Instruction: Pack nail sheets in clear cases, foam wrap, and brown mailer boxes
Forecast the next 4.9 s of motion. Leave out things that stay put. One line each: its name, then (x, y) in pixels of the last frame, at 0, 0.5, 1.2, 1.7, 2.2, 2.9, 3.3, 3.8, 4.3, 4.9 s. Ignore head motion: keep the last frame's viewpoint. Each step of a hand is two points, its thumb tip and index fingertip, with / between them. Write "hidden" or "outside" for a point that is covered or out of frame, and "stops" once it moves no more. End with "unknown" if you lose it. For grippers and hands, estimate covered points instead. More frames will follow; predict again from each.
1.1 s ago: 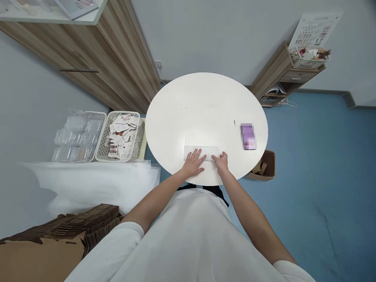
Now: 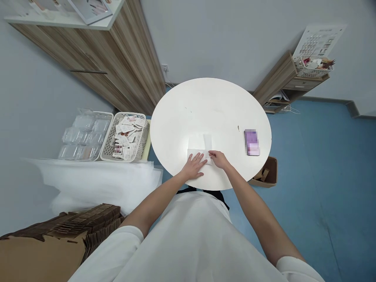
white foam-wrapped case: (200, 152) (197, 154) (199, 156) (199, 156) (199, 156) (199, 167) (199, 159) (200, 156) (201, 156) (183, 144)
left hand: (203, 174)/(208, 160) (193, 166)/(184, 156) (195, 164)/(195, 162) (201, 174)/(203, 167) (197, 166)/(201, 157) (200, 184)/(202, 167) (196, 162)/(195, 160) (195, 160)/(195, 152) (195, 161)/(189, 152) (176, 149)/(175, 145)
right hand: (213, 157)/(208, 152) (205, 163)/(203, 153) (201, 167)/(200, 158) (201, 159)/(202, 159) (205, 163)/(203, 157) (203, 180)/(199, 168) (202, 157)/(203, 161) (206, 164)/(203, 159) (206, 165)/(205, 156) (189, 153)/(189, 146)

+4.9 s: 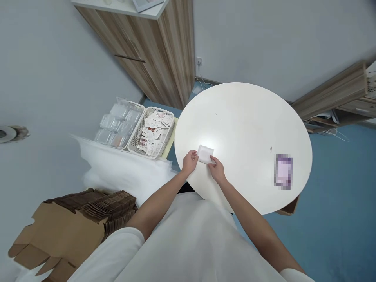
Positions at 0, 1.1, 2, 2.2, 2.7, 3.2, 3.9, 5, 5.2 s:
white foam-wrapped case: (205, 154) (186, 132) stops
brown cardboard mailer box: (59, 237) (59, 237) (59, 237) (59, 237) (59, 237) (77, 240) (70, 241) (51, 254) (44, 256)
left hand: (198, 157)/(197, 153) (181, 140)/(177, 131) (198, 190)/(197, 182) (189, 200)/(186, 190) (96, 249)/(92, 239) (78, 271)/(68, 265) (74, 273)/(85, 261) outside/(44, 281) outside
right hand: (210, 165)/(210, 156) (192, 147)/(194, 136) (216, 181)/(214, 177) (205, 184)/(204, 180) (125, 220)/(127, 208) (100, 221)/(99, 215) (84, 219)/(91, 210) (51, 247)/(58, 225) (35, 259)/(53, 232)

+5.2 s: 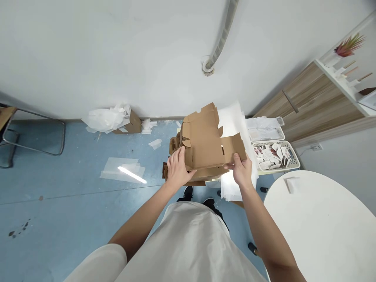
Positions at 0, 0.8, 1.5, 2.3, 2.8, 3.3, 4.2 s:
brown cardboard mailer box: (206, 146) (272, 175) (333, 273) (319, 262) (317, 261) (315, 262) (310, 253)
left hand: (195, 169)/(184, 147) (235, 169)/(236, 165) (297, 241)/(302, 233) (282, 250)/(286, 252) (288, 248)/(298, 251) (282, 246)/(308, 248) (280, 223)/(282, 219)
right hand: (235, 153)/(233, 147) (304, 208)/(299, 202) outside (334, 279)/(331, 274) (327, 281)/(324, 271) (326, 281)/(322, 273) (287, 263)/(314, 261)

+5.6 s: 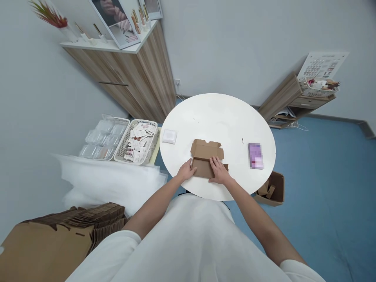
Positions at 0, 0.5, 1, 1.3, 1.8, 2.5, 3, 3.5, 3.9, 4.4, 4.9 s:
white foam-wrapped case: (169, 136) (169, 136) (169, 136) (169, 136) (169, 136) (169, 136) (169, 136) (169, 136) (170, 136) (181, 144) (220, 161)
brown cardboard mailer box: (206, 161) (205, 159) (209, 158) (209, 158) (209, 158) (216, 156) stops
left hand: (196, 169)/(192, 160) (198, 179)/(197, 156) (202, 178)/(200, 156) (204, 178)/(201, 156) (205, 179)/(200, 156) (207, 172)/(203, 161) (202, 169)/(196, 158) (165, 139)/(161, 136) (166, 138)/(167, 135) (177, 148)/(175, 144) (214, 162)/(211, 155)
right hand: (209, 182)/(210, 159) (209, 179)/(213, 157) (226, 167)/(227, 163) (220, 165)/(221, 163) (221, 166)/(222, 167) (228, 170)/(228, 165) (228, 172)/(235, 163) (177, 142)/(180, 139) (174, 140)/(177, 136) (187, 150)/(188, 144) (223, 166)/(224, 159)

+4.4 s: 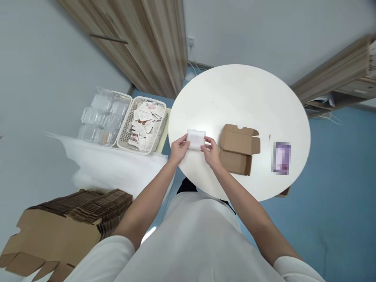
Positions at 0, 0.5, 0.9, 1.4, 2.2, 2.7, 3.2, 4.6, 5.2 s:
white foam-wrapped case: (196, 139) (243, 166) (240, 167) (243, 171) (243, 171) (243, 171) hidden hidden hidden
brown cardboard mailer box: (237, 152) (237, 152) (237, 152) (237, 152) (238, 150) (236, 163) (233, 167) stops
left hand: (190, 141)/(187, 134) (233, 163)/(229, 153) (232, 167)/(229, 160) (219, 155)/(214, 150) (221, 141)/(227, 140) (218, 150)/(222, 154) (225, 171)/(218, 163) (221, 172)/(219, 158) (223, 167)/(220, 154)
right hand: (202, 145)/(204, 138) (244, 169)/(245, 160) (241, 170)/(239, 163) (258, 162)/(258, 156) (268, 148)/(253, 142) (268, 160)/(250, 158) (251, 172)/(248, 169) (251, 177)/(250, 165) (257, 166)/(252, 173)

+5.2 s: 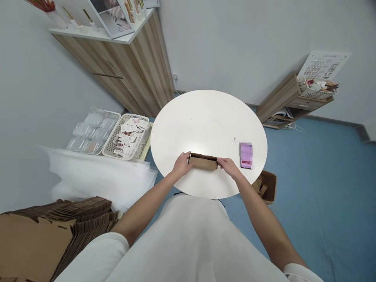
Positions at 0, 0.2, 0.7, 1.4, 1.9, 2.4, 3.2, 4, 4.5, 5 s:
brown cardboard mailer box: (203, 162) (203, 163) (203, 164) (203, 163) (203, 166) (203, 167) (201, 165) (206, 169) (223, 171) (296, 199)
left hand: (194, 164)/(192, 153) (194, 164)/(192, 154) (190, 164)/(191, 158) (189, 161)/(191, 156) (191, 159)/(192, 161) (191, 169)/(190, 162) (192, 172)/(186, 164) (194, 172)/(193, 163) (213, 176)/(211, 162) (289, 202)/(285, 182)
right hand: (218, 159)/(218, 166) (218, 161)/(216, 166) (218, 163)/(214, 163) (219, 161)/(215, 158) (218, 160)/(215, 160) (217, 170)/(216, 162) (213, 174)/(219, 167) (214, 177)/(222, 169) (231, 183)/(238, 170) (301, 212)/(307, 209)

